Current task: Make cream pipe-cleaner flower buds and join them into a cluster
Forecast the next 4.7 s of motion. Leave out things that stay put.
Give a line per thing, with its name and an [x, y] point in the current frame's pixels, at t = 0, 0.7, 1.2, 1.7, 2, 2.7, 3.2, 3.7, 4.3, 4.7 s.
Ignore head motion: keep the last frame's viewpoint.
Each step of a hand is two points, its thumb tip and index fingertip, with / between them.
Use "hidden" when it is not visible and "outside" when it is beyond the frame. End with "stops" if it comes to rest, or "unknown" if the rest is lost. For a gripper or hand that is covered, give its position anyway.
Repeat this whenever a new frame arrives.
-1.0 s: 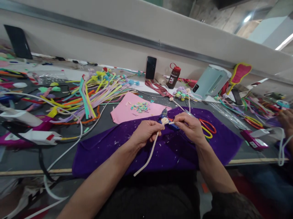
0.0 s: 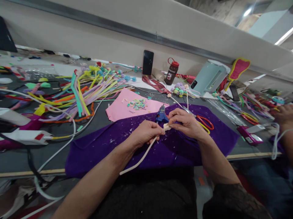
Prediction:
cream pipe-cleaner flower with stem: [156, 137] [156, 137] [160, 127] [160, 129] [160, 129] [160, 130] [156, 129] [139, 125] [126, 123] [135, 122]
left hand: [165, 132]/[163, 137] [166, 132]/[162, 136] [163, 121]/[164, 124] [163, 121]/[164, 123] [163, 122]/[159, 128] [164, 123]/[161, 127] [159, 121]/[160, 127] [139, 115]/[146, 119] [124, 112]/[133, 115] [132, 112]/[140, 115]
right hand: [171, 125]/[170, 127] [170, 124]/[168, 127] [168, 127]/[166, 129] [160, 128]/[161, 134] [159, 130]/[161, 136] [160, 129]/[162, 135] [171, 120]/[170, 125] [122, 107]/[119, 109] [97, 103]/[100, 107] [131, 102]/[132, 100]

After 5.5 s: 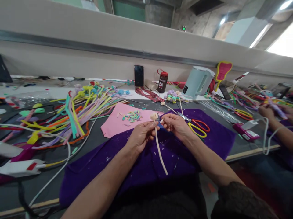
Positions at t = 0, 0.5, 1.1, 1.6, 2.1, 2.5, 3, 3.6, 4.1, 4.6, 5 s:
cream pipe-cleaner flower with stem: [156, 131] [155, 134] [156, 136] [154, 135] [154, 136] [154, 137] [155, 138] [147, 136] stops
blue hot glue gun: [160, 123] [160, 123] [160, 123] [160, 123] [160, 123] [160, 123] [160, 123] [157, 124] [175, 124] [170, 131] [169, 131]
short cream pipe-cleaner piece: [162, 121] [161, 125] [158, 128] [157, 127] [157, 129] [158, 129] [160, 130] [153, 127] stops
left hand: [158, 124]/[159, 126] [157, 126]/[158, 131] [158, 129]/[158, 134] [156, 127]/[156, 132] [157, 128]/[156, 134] [157, 128]/[157, 133] [158, 129]/[157, 134] [151, 126]/[150, 131] [148, 124]/[146, 131] [150, 125]/[148, 131] [149, 125]/[149, 132]
right hand: [164, 119]/[162, 119] [163, 123]/[161, 123] [160, 129]/[159, 124] [159, 129]/[160, 126] [159, 130]/[159, 131] [161, 129]/[161, 131] [164, 126]/[162, 130] [160, 131]/[161, 125] [177, 130]/[169, 130] [172, 141]/[166, 145] [171, 143]/[171, 153]

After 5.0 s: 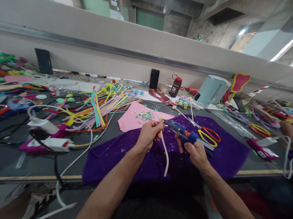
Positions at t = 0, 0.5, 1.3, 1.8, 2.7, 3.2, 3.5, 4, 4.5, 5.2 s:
cream pipe-cleaner flower with stem: [162, 133] [161, 133] [161, 133] [162, 133] [163, 137] [166, 140] [165, 142] [166, 148] [166, 150] [166, 151]
blue hot glue gun: [182, 132] [182, 133] [182, 134] [183, 135] [172, 134] [175, 129] stops
short cream pipe-cleaner piece: [165, 125] [165, 125] hidden hidden [171, 130] [174, 134] [175, 137] [181, 141] [180, 142] hidden
left hand: [164, 124]/[163, 130] [164, 124]/[163, 130] [165, 125]/[163, 129] [165, 125]/[163, 130] [169, 130]/[166, 134] [173, 133]/[169, 138] [173, 135]/[170, 140] [176, 145]/[174, 149] stops
right hand: [184, 143]/[182, 153] [183, 143]/[181, 151] [184, 145]/[183, 154] [184, 145]/[183, 153] [175, 139]/[175, 133] [177, 137]/[176, 137] [181, 138]/[178, 139] [185, 139]/[183, 141] [183, 139]/[182, 141] [183, 141]/[182, 143]

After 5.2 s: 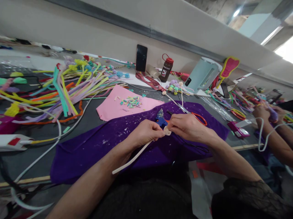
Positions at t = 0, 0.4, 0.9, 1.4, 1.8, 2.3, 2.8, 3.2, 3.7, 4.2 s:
cream pipe-cleaner flower with stem: [153, 140] [154, 138] [157, 130] [155, 125] [158, 125] [157, 127] [157, 127] [158, 127] [158, 127] [163, 125]
left hand: [166, 134]/[163, 138] [165, 132]/[163, 136] [165, 124]/[163, 128] [162, 119]/[161, 122] [161, 119]/[163, 119] [159, 118]/[159, 122] [159, 118]/[158, 122] [159, 118]/[158, 121] [157, 120]/[161, 119] [158, 120]/[159, 119]
right hand: [172, 128]/[171, 131] [175, 127]/[169, 127] [167, 129]/[166, 119] [158, 126]/[157, 124] [158, 123]/[157, 127] [158, 124]/[156, 129] [158, 125]/[157, 129] [158, 125]/[157, 130] [159, 126]/[158, 129] [163, 124]/[162, 127]

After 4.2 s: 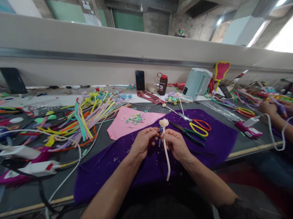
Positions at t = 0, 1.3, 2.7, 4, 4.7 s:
cream pipe-cleaner flower with stem: [164, 137] [161, 140] [162, 140] [166, 142] [165, 145]
left hand: [159, 132]/[160, 131] [161, 133]/[160, 138] [161, 135]/[161, 138] [160, 133]/[158, 123] [157, 132]/[161, 126]
right hand: [164, 135]/[163, 139] [161, 140]/[160, 143] [164, 137]/[163, 136] [165, 136]/[164, 141] [163, 141]/[163, 145]

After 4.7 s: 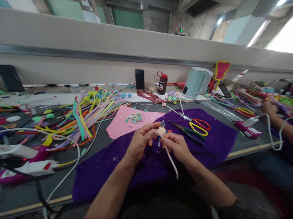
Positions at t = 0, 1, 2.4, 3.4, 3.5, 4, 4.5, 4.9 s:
cream pipe-cleaner flower with stem: [165, 144] [169, 141] [152, 137] [155, 137] stops
blue hot glue gun: [162, 127] [162, 127] [162, 127] [182, 137] stops
left hand: [157, 131]/[160, 125] [158, 132]/[159, 125] [155, 129]/[156, 133] stops
right hand: [163, 140]/[163, 145] [166, 136]/[165, 140] [168, 135]/[167, 129] [186, 148]/[179, 147] [185, 150]/[180, 151] [183, 149]/[178, 149] stops

